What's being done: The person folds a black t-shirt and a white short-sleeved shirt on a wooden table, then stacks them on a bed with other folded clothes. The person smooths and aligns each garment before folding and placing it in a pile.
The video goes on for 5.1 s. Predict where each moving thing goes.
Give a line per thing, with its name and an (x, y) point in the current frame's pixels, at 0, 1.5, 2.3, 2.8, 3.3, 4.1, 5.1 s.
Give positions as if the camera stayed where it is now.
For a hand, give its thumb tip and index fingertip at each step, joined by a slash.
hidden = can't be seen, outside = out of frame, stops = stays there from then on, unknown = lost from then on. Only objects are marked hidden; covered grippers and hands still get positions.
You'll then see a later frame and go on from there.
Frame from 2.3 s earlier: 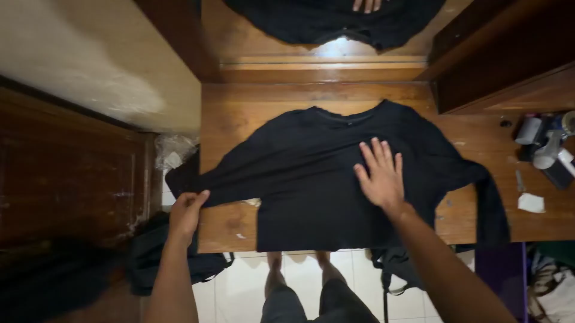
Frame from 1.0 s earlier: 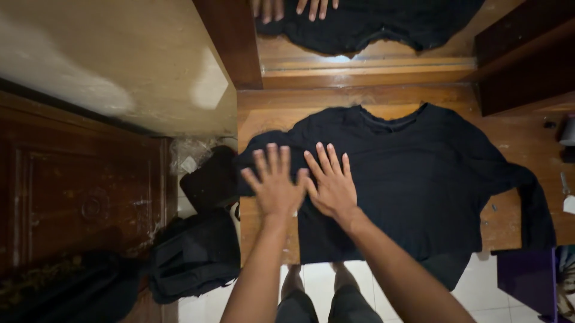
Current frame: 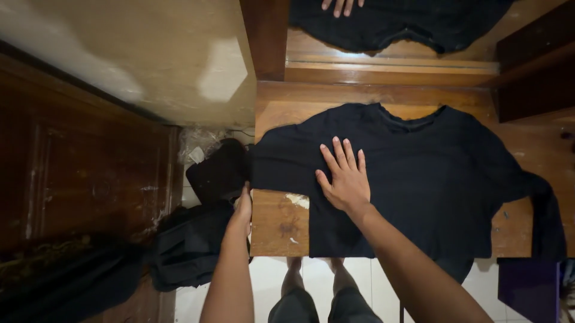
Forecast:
black long-sleeved t-shirt: (402, 184) (391, 189) (506, 212) (494, 213) (495, 193) (482, 193) (480, 194)
left hand: (247, 180)/(256, 190) (211, 148)/(205, 156) (229, 129)/(242, 119) (212, 139)/(216, 136) (254, 147)/(227, 135) (244, 147)/(257, 155) (240, 154)/(243, 154)
right hand: (318, 172)/(323, 145) (531, 211)/(549, 206) outside (457, 148)/(459, 136) (404, 156)/(407, 136) (364, 161)/(381, 135) (366, 159)/(384, 134)

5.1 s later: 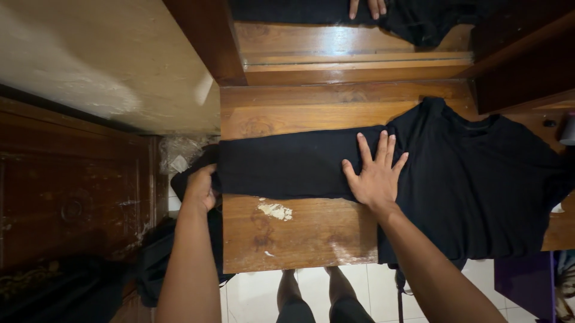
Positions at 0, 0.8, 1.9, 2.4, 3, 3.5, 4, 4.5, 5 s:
black long-sleeved t-shirt: (463, 193) (468, 190) (468, 188) (470, 187) (466, 190) (477, 197) (481, 197) (468, 188) (466, 191)
left hand: (215, 163)/(220, 162) (310, 154)/(307, 150) (295, 152)/(287, 129) (294, 156)/(281, 133) (275, 153)/(251, 151) (310, 157)/(302, 153) (373, 191)/(366, 184) (373, 160)/(370, 136) (343, 155)/(333, 131)
right hand: (345, 161)/(362, 134) (346, 160)/(362, 134) (323, 159)/(325, 130) (312, 158)/(316, 132) (346, 192)/(351, 169) (300, 159)/(315, 139) (389, 135)/(382, 130) (368, 164)/(374, 139) (383, 170)/(399, 144)

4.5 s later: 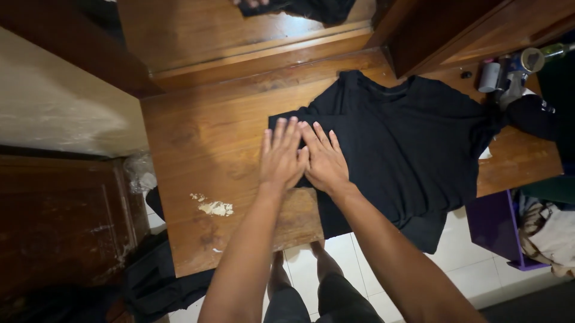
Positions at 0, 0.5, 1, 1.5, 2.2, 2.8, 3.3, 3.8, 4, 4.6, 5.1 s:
black long-sleeved t-shirt: (395, 157) (396, 160) (395, 160) (366, 167) (317, 176) (318, 176) (308, 173) (314, 174) (331, 175) (320, 180) (301, 175)
left hand: (307, 148)/(301, 125) (279, 149)/(265, 128) (298, 146)/(283, 148) (231, 154)/(228, 154) (188, 162)/(162, 158) (362, 167)/(350, 148) (354, 157)/(330, 129) (349, 151)/(330, 128) (309, 145)/(296, 131) (207, 155)/(179, 155) (168, 159)/(152, 154)
right hand: (303, 153)/(304, 127) (320, 156)/(331, 128) (336, 174)/(347, 148) (289, 184)/(292, 157) (263, 189)/(264, 160) (464, 170)/(472, 164) (537, 132)/(532, 142) (573, 152)/(565, 141) (532, 154)/(546, 156) (381, 115)/(398, 92) (369, 99)/(372, 96)

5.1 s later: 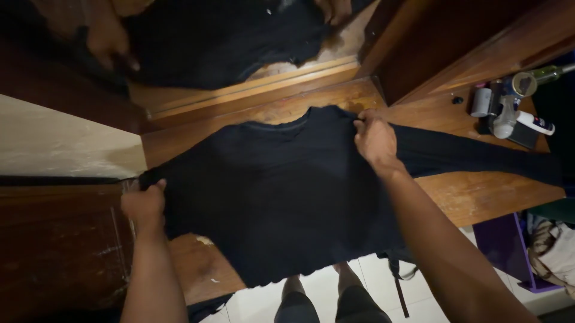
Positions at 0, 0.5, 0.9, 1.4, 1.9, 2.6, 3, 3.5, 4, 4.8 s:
black long-sleeved t-shirt: (292, 197) (275, 197) (248, 207) (261, 203) (256, 196) (266, 197) (274, 197) (254, 197) (266, 198) (261, 200)
left hand: (163, 183)/(148, 179) (161, 181)/(115, 193) (373, 166)/(364, 148) (392, 160)/(388, 154) (386, 154)/(366, 129) (458, 187)/(458, 159) (470, 147)/(465, 140) (402, 156)/(398, 153) (440, 162)/(444, 143) (439, 192)/(438, 159)
right hand: (357, 121)/(361, 118) (340, 137)/(346, 118) (499, 172)/(526, 179) (505, 163)/(528, 151) (452, 157)/(465, 139) (528, 156)/(532, 159) (492, 155)/(502, 141) (458, 156)/(460, 154) (442, 163)/(450, 143) (451, 161)/(449, 167)

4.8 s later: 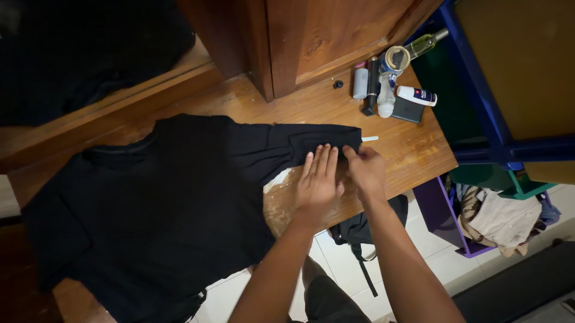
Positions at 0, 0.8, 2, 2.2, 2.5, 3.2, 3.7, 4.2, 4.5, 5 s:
black long-sleeved t-shirt: (162, 220) (166, 216) (187, 209) (187, 209) (187, 209) (198, 221) (200, 222) (194, 243) (187, 233) (169, 224)
left hand: (337, 182)/(331, 149) (228, 160)/(205, 150) (179, 254)/(152, 241) (159, 309)/(129, 308) (175, 303)/(157, 299) (158, 310)/(160, 305) outside outside outside (85, 284)/(88, 276)
right hand: (346, 148)/(350, 153) (270, 157)/(272, 144) (282, 195)/(286, 174) (267, 225)/(273, 203) (299, 235)/(310, 227) (301, 246)/(300, 248) (310, 278)/(322, 276) (316, 266)/(312, 267) (323, 243)/(320, 230) (272, 216)/(272, 210)

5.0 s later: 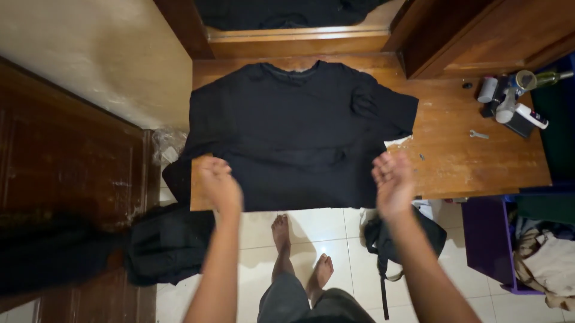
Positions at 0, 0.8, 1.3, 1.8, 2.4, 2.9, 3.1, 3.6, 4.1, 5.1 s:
left hand: (220, 162)/(219, 159) (313, 184)/(314, 163) (298, 167)/(294, 143) (262, 152)/(245, 131) (260, 165)/(243, 141) (307, 188)/(301, 164) (276, 193)/(266, 167) (207, 192)/(186, 185) (192, 146)/(185, 146) (196, 164)/(186, 173)
right hand: (395, 161)/(393, 158) (317, 177)/(311, 160) (330, 164)/(330, 140) (350, 147)/(363, 126) (347, 164)/(354, 141) (310, 187)/(308, 167) (337, 188)/(336, 167) (383, 182)/(388, 164) (409, 162)/(414, 154) (359, 174)/(366, 165)

